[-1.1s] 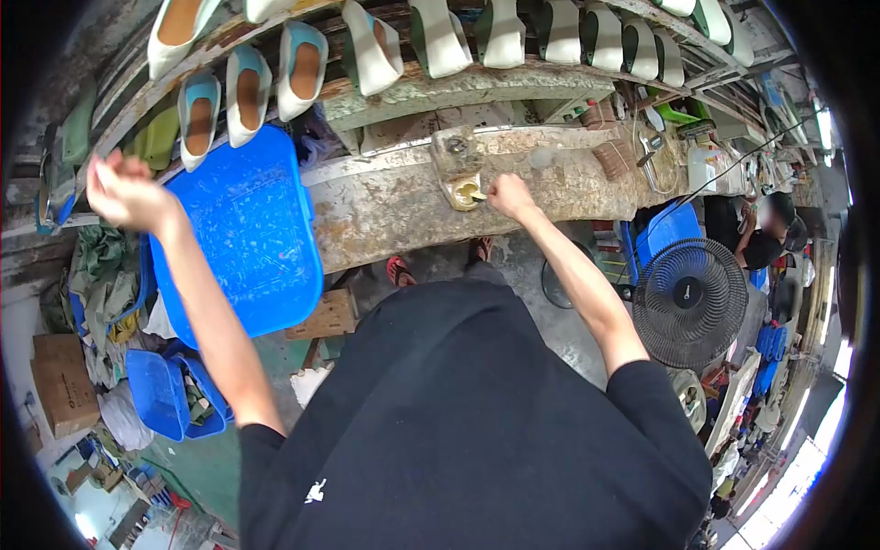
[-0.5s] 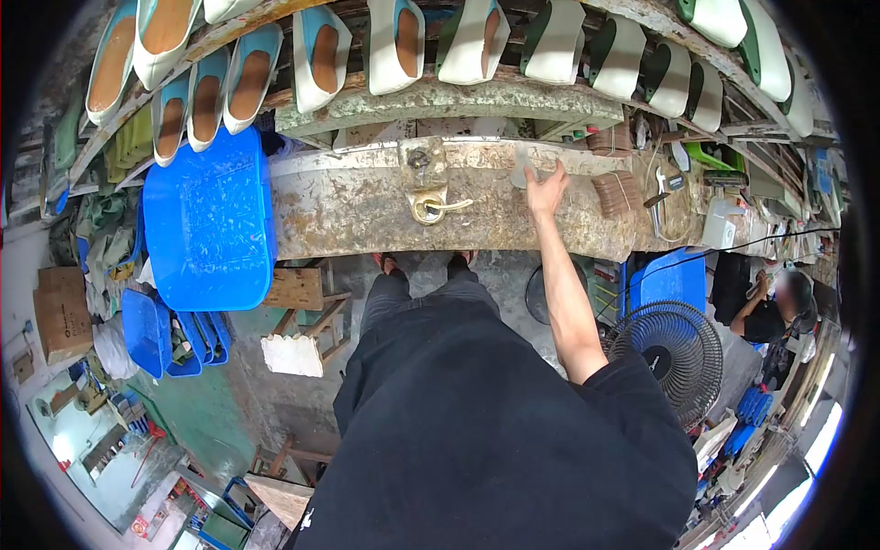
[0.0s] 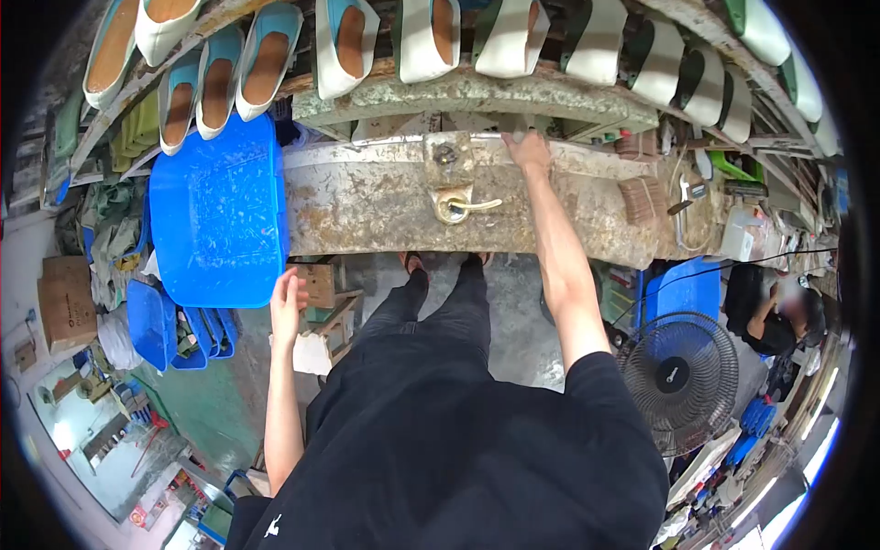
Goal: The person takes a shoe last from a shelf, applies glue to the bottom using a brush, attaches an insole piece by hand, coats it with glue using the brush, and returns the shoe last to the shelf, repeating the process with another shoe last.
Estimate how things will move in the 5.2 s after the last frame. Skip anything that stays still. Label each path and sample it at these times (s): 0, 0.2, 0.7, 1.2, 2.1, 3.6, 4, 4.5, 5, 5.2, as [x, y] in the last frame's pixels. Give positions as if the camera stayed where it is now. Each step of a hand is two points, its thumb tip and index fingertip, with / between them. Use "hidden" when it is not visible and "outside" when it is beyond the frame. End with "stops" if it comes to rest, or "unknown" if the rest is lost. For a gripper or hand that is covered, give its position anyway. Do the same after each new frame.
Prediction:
translucent plastic glue pot cover: [520, 137] [531, 180] [475, 206] [454, 208] [462, 206] [593, 215] stops
left hand: [293, 277]/[296, 268] [298, 296]/[301, 288] [331, 338]/[334, 338] [322, 311]/[329, 312] [360, 236]/[356, 222] unknown
right hand: [503, 136]/[530, 136] [526, 168]/[538, 168] [476, 214]/[484, 196] [445, 220]/[454, 205] [448, 218]/[457, 207] [748, 540]/[757, 526] outside outside outside outside

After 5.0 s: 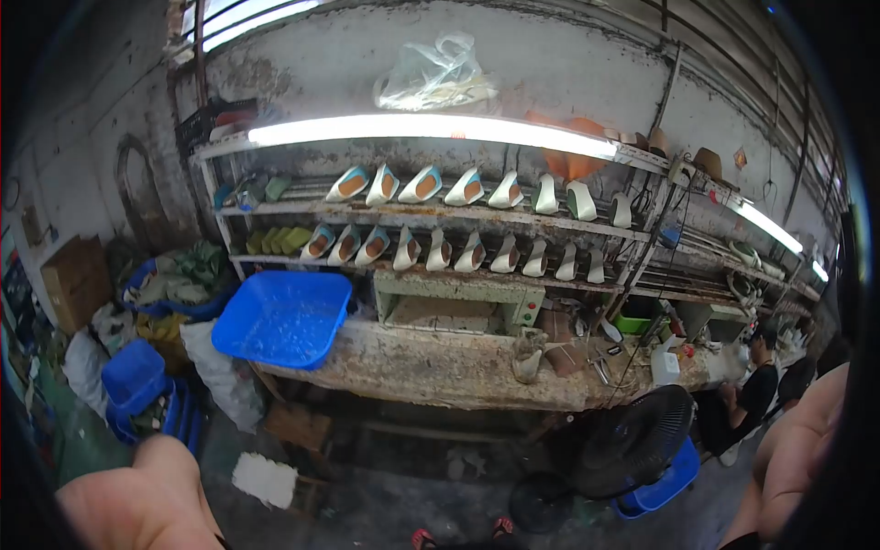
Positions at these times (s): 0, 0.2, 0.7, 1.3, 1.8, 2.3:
right hand: [794, 441]/[795, 434] [792, 397]/[793, 390] [632, 490]/[633, 492] [619, 482]/[618, 478] [619, 476]/[616, 473] [590, 528]/[595, 521]

